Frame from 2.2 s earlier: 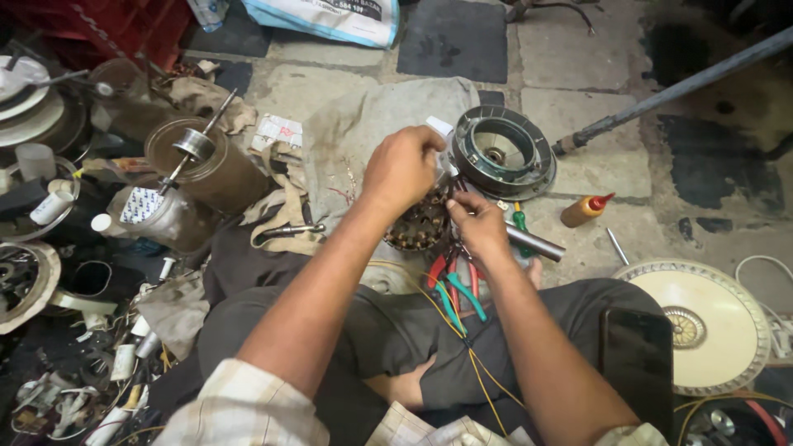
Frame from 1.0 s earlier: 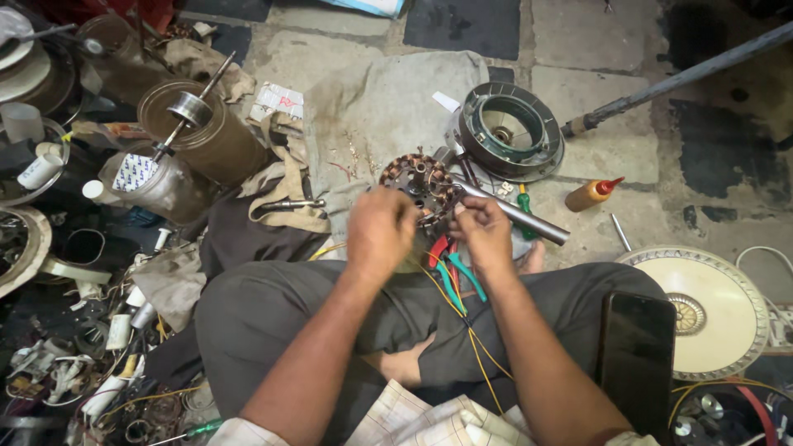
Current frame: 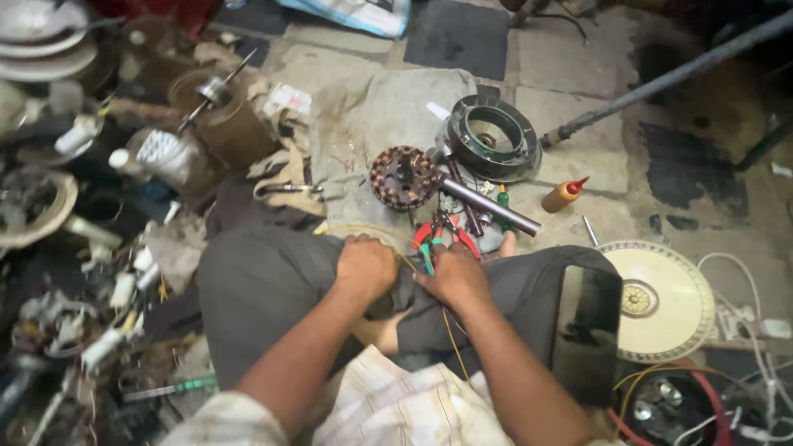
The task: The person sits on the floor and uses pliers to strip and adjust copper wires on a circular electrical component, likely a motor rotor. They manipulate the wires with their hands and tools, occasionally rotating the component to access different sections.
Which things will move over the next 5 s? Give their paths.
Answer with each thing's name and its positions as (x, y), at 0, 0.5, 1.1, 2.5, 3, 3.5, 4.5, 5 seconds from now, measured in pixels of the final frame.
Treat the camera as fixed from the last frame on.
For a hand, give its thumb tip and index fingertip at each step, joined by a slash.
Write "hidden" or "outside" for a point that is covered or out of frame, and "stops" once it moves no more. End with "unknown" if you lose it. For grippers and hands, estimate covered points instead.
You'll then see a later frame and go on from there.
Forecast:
teal-handled long-nose pliers: (429, 253) (434, 261) (457, 243) (431, 232) (436, 236) (420, 294) (450, 250) (454, 240)
left hand: (391, 260)/(384, 258) (403, 278)/(395, 274) (361, 217)/(353, 194) (393, 198)/(374, 155) (394, 197)/(375, 154) (396, 200)/(398, 191) stops
right hand: (423, 272)/(437, 247) (432, 268)/(460, 270) (451, 267)/(476, 230) (428, 259)/(443, 221) (428, 263)/(444, 225) (424, 316)/(430, 279) (461, 288)/(447, 276) (463, 273)/(453, 267)

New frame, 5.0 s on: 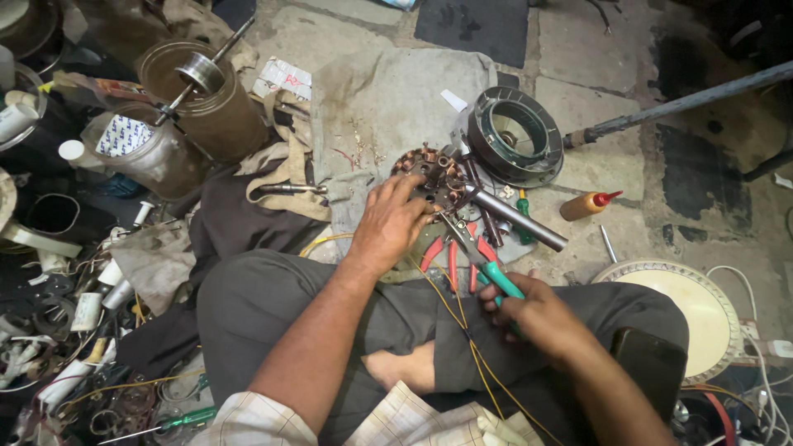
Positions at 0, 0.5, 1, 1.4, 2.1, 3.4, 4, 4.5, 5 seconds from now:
teal-handled long-nose pliers: (489, 268) (487, 277) (483, 278) (483, 279) (491, 281) (506, 263) (444, 339) stops
red-handled wire cutters: (478, 248) (478, 248) (478, 248) (478, 248) (478, 248) (478, 248) (478, 248) (495, 244) (512, 241)
right hand: (500, 307)/(486, 298) (513, 308)/(496, 296) (504, 311)/(489, 299) (506, 308)/(493, 299) (496, 320)/(486, 308) (510, 291)/(505, 289) (452, 295)/(474, 283) (430, 262)/(475, 227) (490, 254)/(520, 228)

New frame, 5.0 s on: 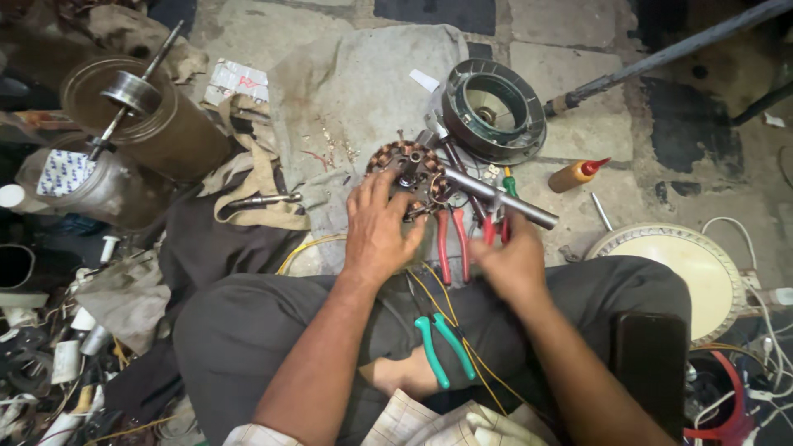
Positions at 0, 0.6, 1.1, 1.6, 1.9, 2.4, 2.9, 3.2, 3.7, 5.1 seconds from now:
red-handled wire cutters: (494, 227) (458, 246) (443, 237) (447, 240) (462, 245) (458, 208) (456, 205) (460, 206) (460, 203) (483, 251)
left hand: (423, 220)/(413, 200) (423, 222)/(412, 202) (423, 222)/(412, 204) (422, 222)/(412, 204) (420, 216)/(415, 201) (420, 217)/(414, 200) (420, 218)/(415, 201) (421, 219)/(415, 203) (422, 217)/(415, 204) (426, 228)/(423, 213)
right hand: (474, 242)/(502, 211) (451, 270)/(474, 205) (447, 262)/(469, 220) (443, 266)/(464, 223) (467, 271)/(463, 208) (482, 224)/(449, 184) (485, 224)/(453, 187) (488, 223)/(475, 190) (485, 226)/(463, 198) (446, 206)/(444, 211)

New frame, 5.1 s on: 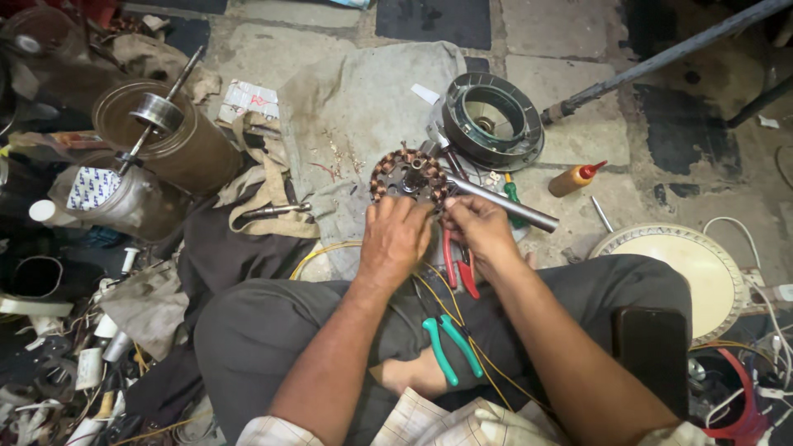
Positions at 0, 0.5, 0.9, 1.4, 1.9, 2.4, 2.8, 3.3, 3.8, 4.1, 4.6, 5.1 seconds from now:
short thin piece of copper wire: hidden hidden hidden (434, 243) (417, 241) (423, 245) (418, 235) (419, 237) (421, 238) (422, 240) (416, 241) (424, 247)
left hand: (431, 223)/(428, 209) (434, 215)/(432, 205) (425, 224)/(432, 212) (411, 227)/(412, 231) (418, 230)/(421, 233) (413, 242)/(414, 231) (412, 244)/(418, 231) (414, 246)/(414, 236) (414, 242)/(411, 234) (417, 248)/(415, 240) (412, 244)/(410, 242) (423, 255)/(423, 262)
right hand: (450, 204)/(449, 209) (455, 199)/(452, 204) (442, 217)/(442, 206) (440, 254)/(441, 249) (423, 307)/(431, 270) (449, 278)/(447, 261) (432, 225)/(423, 224) (429, 222)/(427, 224) (435, 226)/(431, 230) (435, 225)/(430, 229) (438, 228)/(423, 232) (430, 226)/(422, 226)

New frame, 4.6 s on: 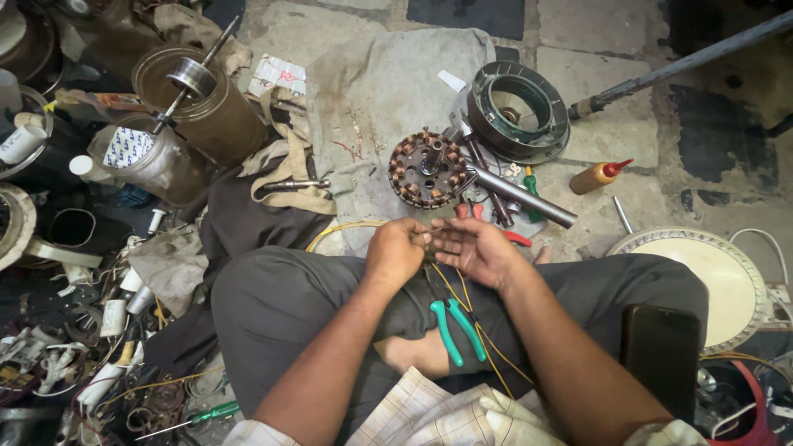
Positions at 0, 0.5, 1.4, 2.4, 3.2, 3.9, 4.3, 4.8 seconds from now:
short thin piece of copper wire: (431, 233) (438, 239) (435, 238) (433, 240) (442, 244) stops
left hand: (426, 235)/(424, 234) (437, 247)/(437, 255) (436, 242)/(429, 245) (438, 215)/(440, 222) (442, 214)/(447, 222) (442, 216)/(444, 223) (443, 210)/(443, 219) (449, 224)/(451, 230)
right hand: (454, 221)/(439, 224) (446, 219)/(438, 218) (442, 221)/(433, 224) (440, 239)/(432, 247) (456, 253)/(445, 254) (448, 258)/(451, 269) stops

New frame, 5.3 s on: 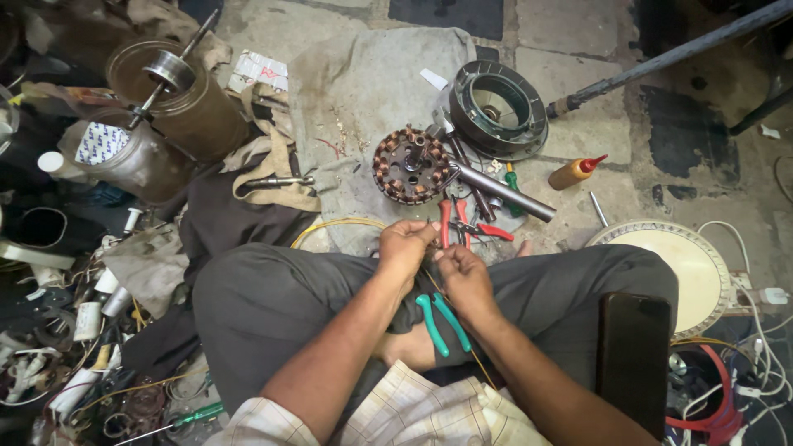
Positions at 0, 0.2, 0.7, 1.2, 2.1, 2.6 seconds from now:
red-handled wire cutters: (483, 232) (483, 232) (480, 231) (472, 244) (449, 264) (447, 254)
short thin piece of copper wire: (434, 240) (432, 239) (419, 240) (415, 246) (419, 233) (406, 238)
left hand: (436, 224)/(432, 227) (432, 219)/(425, 223) (421, 229)/(418, 217) (415, 237)/(409, 232) (412, 236)/(408, 232) (401, 239)/(397, 231)
right hand: (438, 255)/(436, 262) (440, 254)/(436, 262) (443, 270)/(473, 219) (452, 277)/(484, 233) (434, 268)/(427, 240) (449, 268)/(444, 242)

